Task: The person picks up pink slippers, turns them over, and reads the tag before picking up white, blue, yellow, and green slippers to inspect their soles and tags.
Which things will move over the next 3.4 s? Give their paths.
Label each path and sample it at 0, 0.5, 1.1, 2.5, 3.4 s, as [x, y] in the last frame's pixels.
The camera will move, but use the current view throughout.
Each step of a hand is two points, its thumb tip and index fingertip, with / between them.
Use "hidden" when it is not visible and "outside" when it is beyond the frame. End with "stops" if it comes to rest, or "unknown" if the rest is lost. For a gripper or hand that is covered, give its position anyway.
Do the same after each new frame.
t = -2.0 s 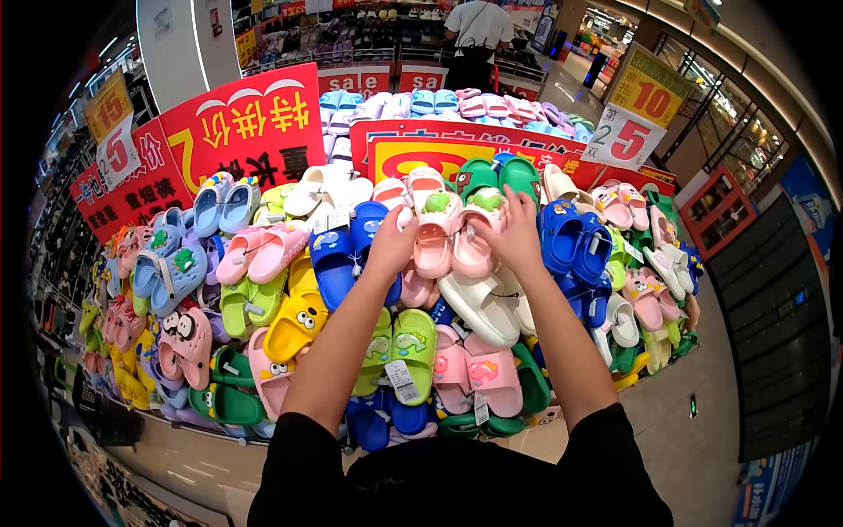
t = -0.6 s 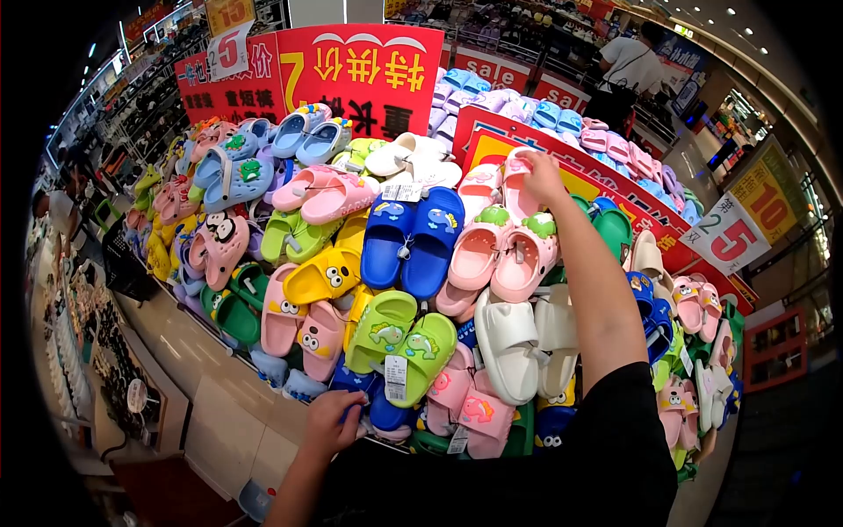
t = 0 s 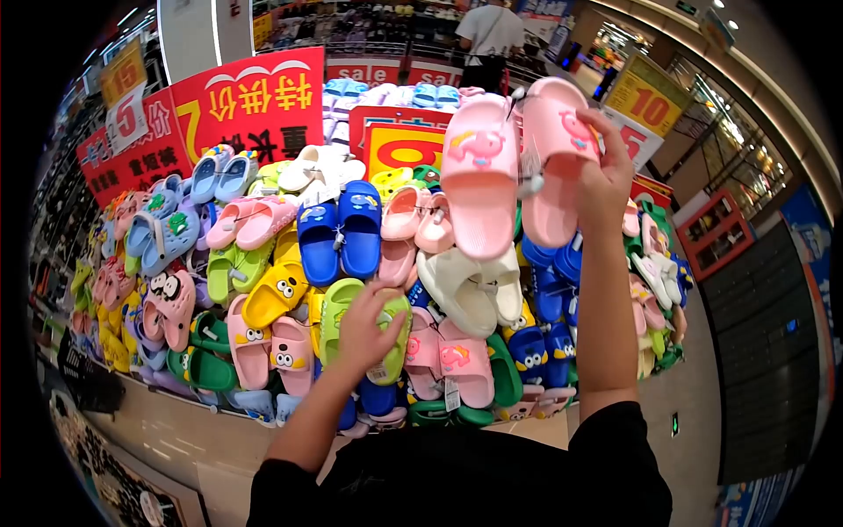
pink slippers with cartoon dinosaur decoration: [518, 165] [577, 376] [568, 429] [606, 512] [674, 461]
pink strawberry clogs with green leaf tops: [419, 219] [444, 215] [426, 182] [658, 411] hidden
left hand: [402, 312]/[397, 293] [444, 217]/[437, 200] [421, 184]/[415, 162] [609, 493]/[604, 500] unknown
right hand: [587, 166]/[579, 117] [606, 397]/[610, 372] [593, 465]/[600, 443] outside/[629, 523] [682, 483]/[679, 479]

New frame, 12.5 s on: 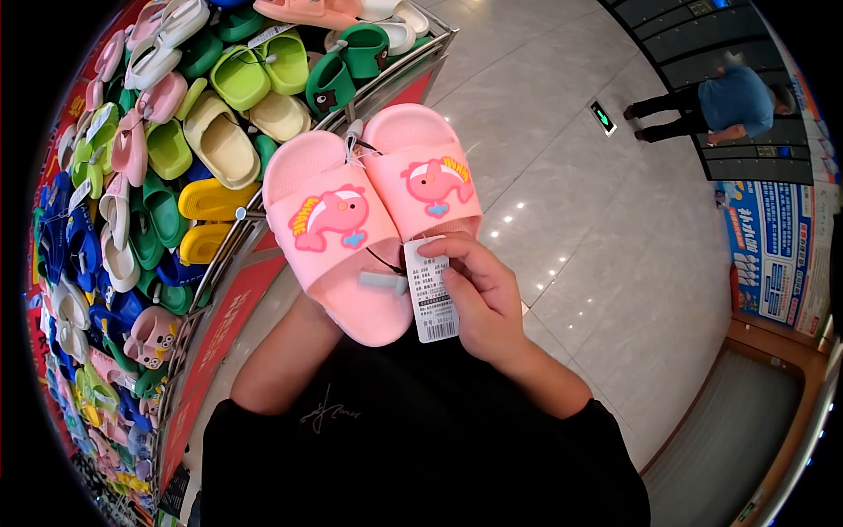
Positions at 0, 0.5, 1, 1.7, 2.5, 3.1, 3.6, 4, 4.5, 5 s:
pink slippers with cartoon dinosaur decoration: [373, 215] [387, 208] [383, 217] [359, 245] [242, 330] [198, 415] [161, 395] [120, 339] [97, 360] [66, 348]
right hand: [443, 280]/[422, 251] [445, 305]/[435, 243] [452, 311]/[439, 249] [444, 301]/[420, 277] [300, 393]/[265, 373] [218, 456]/[199, 445] [173, 431]/[156, 425] [113, 352]/[98, 316] [87, 350]/[85, 332] [63, 362]/[55, 340]

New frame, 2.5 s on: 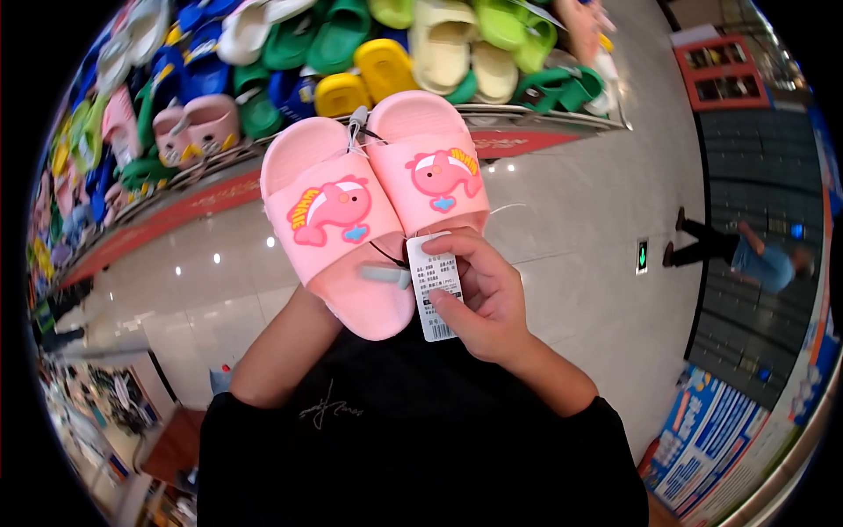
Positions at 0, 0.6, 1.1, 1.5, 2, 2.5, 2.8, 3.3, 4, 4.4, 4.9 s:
pink slippers with cartoon dinosaur decoration: [377, 207] [190, 250] [164, 193] [174, 96] [124, 95] hidden hidden hidden hidden hidden hidden
left hand: [363, 200]/[408, 189] [181, 238]/[206, 214] [162, 163]/[191, 142] [159, 83]/[188, 63] [88, 123]/[105, 94] unknown
right hand: [437, 318]/[430, 273] [197, 317]/[183, 287] [157, 244]/[142, 220] [170, 92]/[195, 41] [135, 68]/[147, 52] unknown

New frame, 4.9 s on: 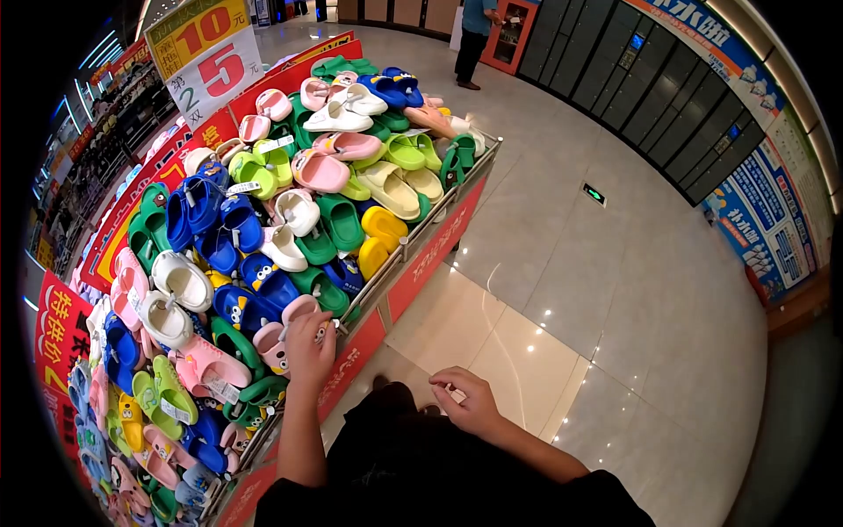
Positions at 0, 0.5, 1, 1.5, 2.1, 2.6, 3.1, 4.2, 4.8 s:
pink slippers with cartoon eyes: [332, 158] [332, 158] [332, 158] [327, 154] [352, 158] [380, 184] [401, 192] [400, 188] [426, 182]
left hand: [330, 325]/[327, 316] [339, 214]/[349, 214] [322, 172]/[336, 174] [333, 171]/[325, 164] [379, 171]/[344, 158] [367, 169]/[359, 158] [376, 172]/[377, 164] [371, 167]/[377, 159] [381, 181]/[384, 180]
right hand: [435, 389]/[434, 380] [484, 341]/[483, 334] [476, 237]/[474, 233] [442, 190]/[437, 190] [392, 142]/[375, 136] [413, 163]/[399, 148] [434, 172]/[422, 150] [415, 185]/[381, 154] [415, 171]/[394, 149]

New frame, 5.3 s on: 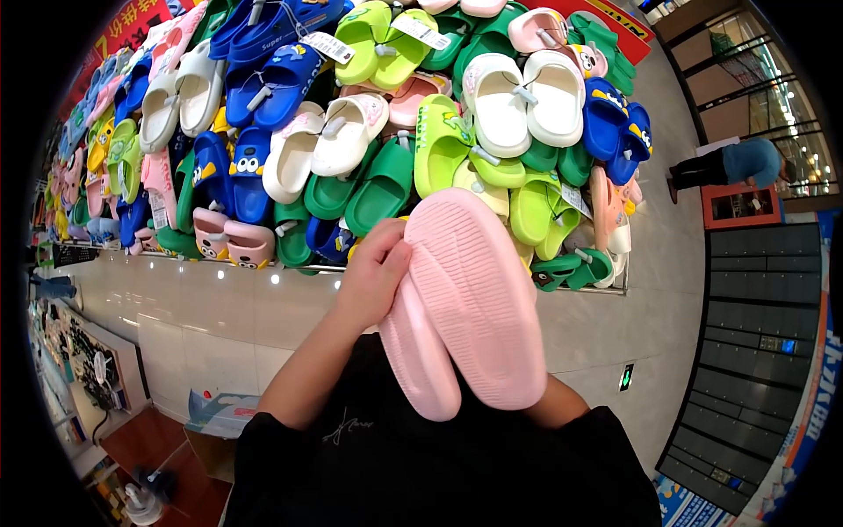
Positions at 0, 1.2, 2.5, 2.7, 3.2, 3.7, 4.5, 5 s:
pink slippers with cartoon eyes: [458, 306] [449, 281] [432, 263] [491, 260] [563, 281] [519, 317] [492, 324] [451, 312]
left hand: [409, 246]/[419, 227] [362, 244]/[374, 234] [330, 267]/[332, 238] [379, 260]/[377, 228] [474, 299]/[452, 259] [454, 372]/[415, 321] [399, 357]/[380, 324] [353, 336]/[352, 319]
right hand: [456, 296]/[457, 244] [496, 343]/[501, 290] [514, 273]/[507, 233] [566, 277]/[558, 235] [622, 291]/[613, 250] unknown

